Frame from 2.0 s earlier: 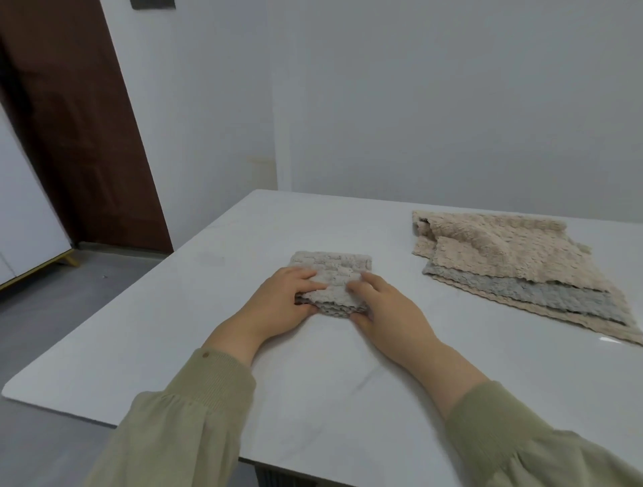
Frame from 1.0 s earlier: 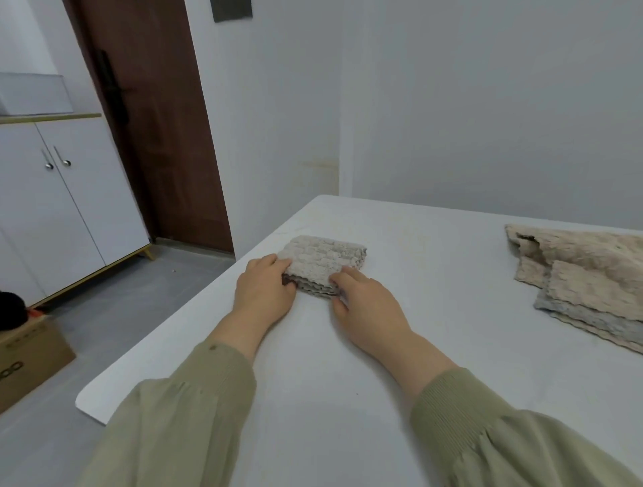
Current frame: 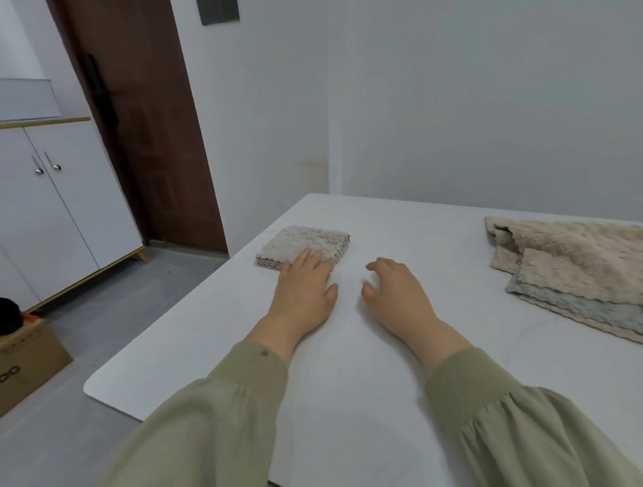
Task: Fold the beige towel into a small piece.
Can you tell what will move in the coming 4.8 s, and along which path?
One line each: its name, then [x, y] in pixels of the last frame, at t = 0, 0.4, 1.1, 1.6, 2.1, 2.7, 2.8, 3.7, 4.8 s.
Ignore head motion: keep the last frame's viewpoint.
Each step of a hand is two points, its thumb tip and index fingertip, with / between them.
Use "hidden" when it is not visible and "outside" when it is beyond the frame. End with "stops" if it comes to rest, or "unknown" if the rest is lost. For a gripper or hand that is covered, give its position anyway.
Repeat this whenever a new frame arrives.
beige textured towel: [578, 259] [578, 259] [610, 267] [593, 273] [583, 276] [500, 304] [491, 302] [436, 342] [433, 358]
left hand: [334, 279]/[332, 252] [431, 284]/[428, 261] [473, 309]/[452, 291] [467, 307]/[442, 282] [459, 303]/[438, 280] [439, 271]/[436, 256] [454, 280]/[453, 265] [455, 310]/[449, 287] [397, 281]/[412, 274]
right hand: [368, 280]/[369, 262] [469, 300]/[465, 279] [558, 285]/[563, 284] [536, 267]/[529, 270] [574, 275]/[572, 278] [523, 315]/[539, 305] [531, 313]/[528, 312] [484, 283]/[478, 270] [445, 324]/[444, 299]

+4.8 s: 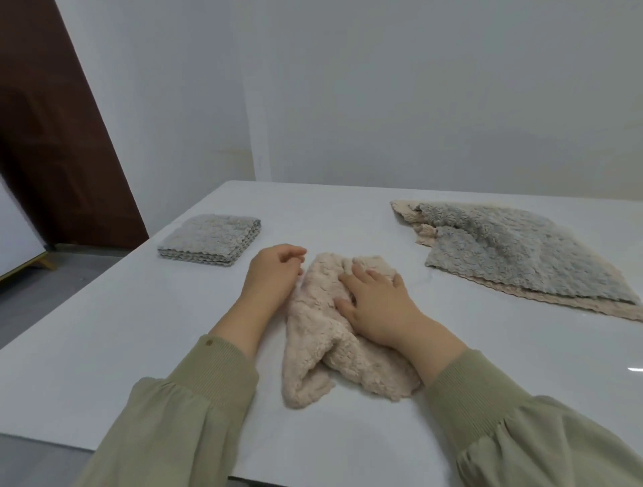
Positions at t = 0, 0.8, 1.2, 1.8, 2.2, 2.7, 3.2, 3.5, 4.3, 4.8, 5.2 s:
beige textured towel: [347, 326] [340, 322] [340, 325] [336, 324] [334, 319] [348, 318] [348, 314] [341, 311] [342, 278] [340, 289] [346, 289]
left hand: [294, 258]/[309, 250] [308, 250]/[313, 259] [330, 278]/[338, 275] [291, 248]/[286, 254] [276, 260]/[283, 236] [342, 303]/[331, 268] [331, 279]/[323, 264] [331, 305]/[324, 270] [342, 328]/[339, 310] [315, 270]/[316, 270] [324, 288]/[320, 262]
right hand: [335, 292]/[340, 270] [338, 293]/[348, 272] [336, 294]/[345, 270] [339, 294]/[347, 270] [341, 293]/[349, 271] [390, 268]/[406, 275] [411, 244]/[418, 224] [335, 317]/[355, 286] [356, 266]/[368, 249] [381, 289]/[399, 284] [428, 292]/[430, 296]

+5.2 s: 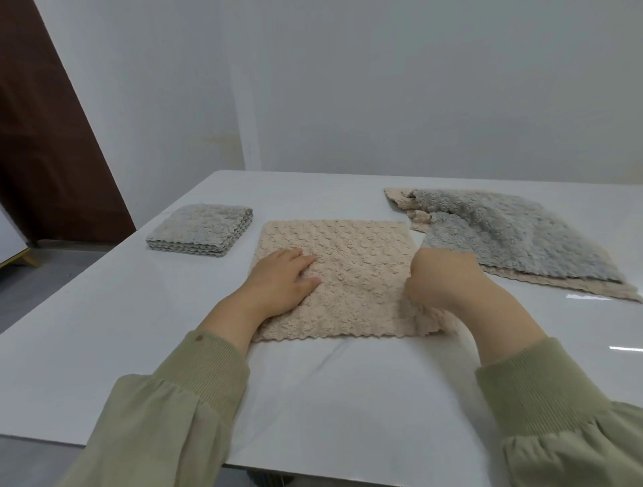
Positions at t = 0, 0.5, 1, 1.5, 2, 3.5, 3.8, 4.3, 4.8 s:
beige textured towel: [342, 276] [341, 277] [339, 277] [336, 278] [334, 282] [341, 270] [344, 274] [344, 236] [344, 252]
left hand: [320, 275]/[315, 249] [317, 283]/[313, 253] [322, 283]/[315, 253] [264, 237]/[278, 232] [272, 224]/[273, 221] [268, 213]/[271, 215] [268, 213]/[278, 219] [277, 207]/[282, 193] [260, 238]/[272, 229]
right hand: [424, 276]/[426, 280] [372, 276]/[380, 253] [362, 272]/[367, 249] [381, 237]/[394, 252] [389, 217]/[396, 238] [394, 218]/[392, 216] [420, 217]/[416, 223] [407, 195]/[395, 194] [427, 212]/[423, 214]

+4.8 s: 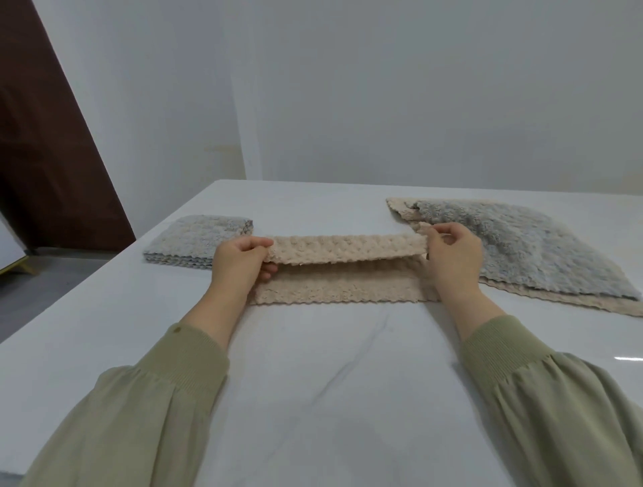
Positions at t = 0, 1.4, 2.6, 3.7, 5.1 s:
beige textured towel: [347, 266] [342, 271] [345, 271] [350, 291] [350, 291]
left hand: [260, 251]/[272, 243] [260, 286]/[275, 278] [323, 298]/[326, 294] [327, 254]/[336, 241] [357, 291]/[346, 259]
right hand: [433, 225]/[428, 227] [433, 274]/[423, 267] [427, 284]/[417, 276] [389, 249]/[380, 245] [401, 273]/[409, 259]

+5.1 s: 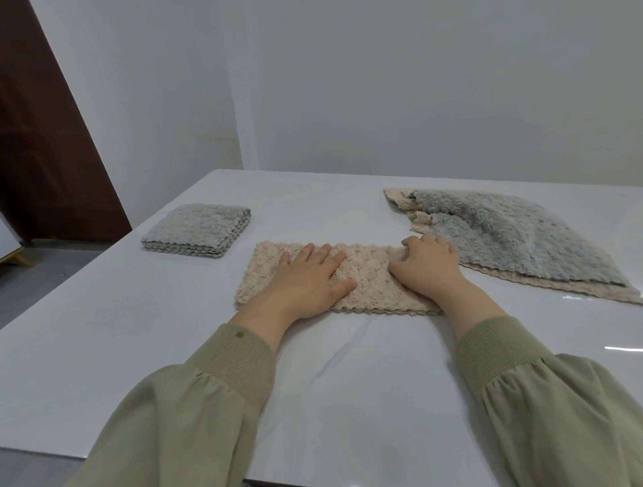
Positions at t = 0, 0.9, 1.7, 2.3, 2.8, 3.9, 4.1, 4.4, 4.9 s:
beige textured towel: [347, 278] [349, 270] [333, 256] [354, 296] [335, 301] stops
left hand: [354, 278]/[343, 247] [353, 257]/[339, 215] [320, 223]/[313, 239] [339, 234]/[350, 240] [311, 246]/[305, 237] [311, 229]/[303, 214] [316, 234]/[308, 210] [307, 236]/[302, 193] [301, 235]/[301, 202]
right hand: [397, 261]/[405, 247] [414, 233]/[402, 217] [382, 230]/[380, 242] [385, 238]/[370, 232] [385, 249]/[401, 215] [367, 231]/[367, 220] [366, 236]/[365, 222] [369, 234]/[364, 228] [363, 232]/[360, 229]

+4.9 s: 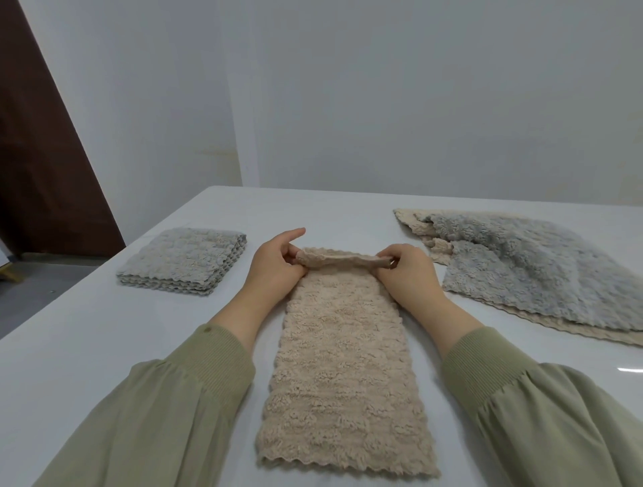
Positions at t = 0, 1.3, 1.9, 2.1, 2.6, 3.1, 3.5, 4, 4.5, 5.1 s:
beige textured towel: [345, 349] [344, 357] [345, 351] [345, 350] [344, 346] [347, 324] [348, 344] [347, 303] [347, 312] [346, 312]
left hand: [304, 267]/[304, 228] [317, 254]/[310, 254] [314, 251]/[314, 235] [315, 259]/[317, 231] [315, 249]/[313, 252] [297, 242]/[304, 238] [306, 303]/[307, 302] [309, 265]/[322, 269] [304, 306]/[309, 307] [296, 324]/[307, 321]
right hand: [376, 264]/[372, 260] [373, 258]/[376, 257] [383, 247]/[374, 235] [383, 247]/[373, 233] [375, 254]/[375, 257] [385, 237]/[387, 240] [396, 305]/[392, 304] [390, 267]/[384, 276] [398, 320]/[389, 321] [406, 327]/[394, 333]

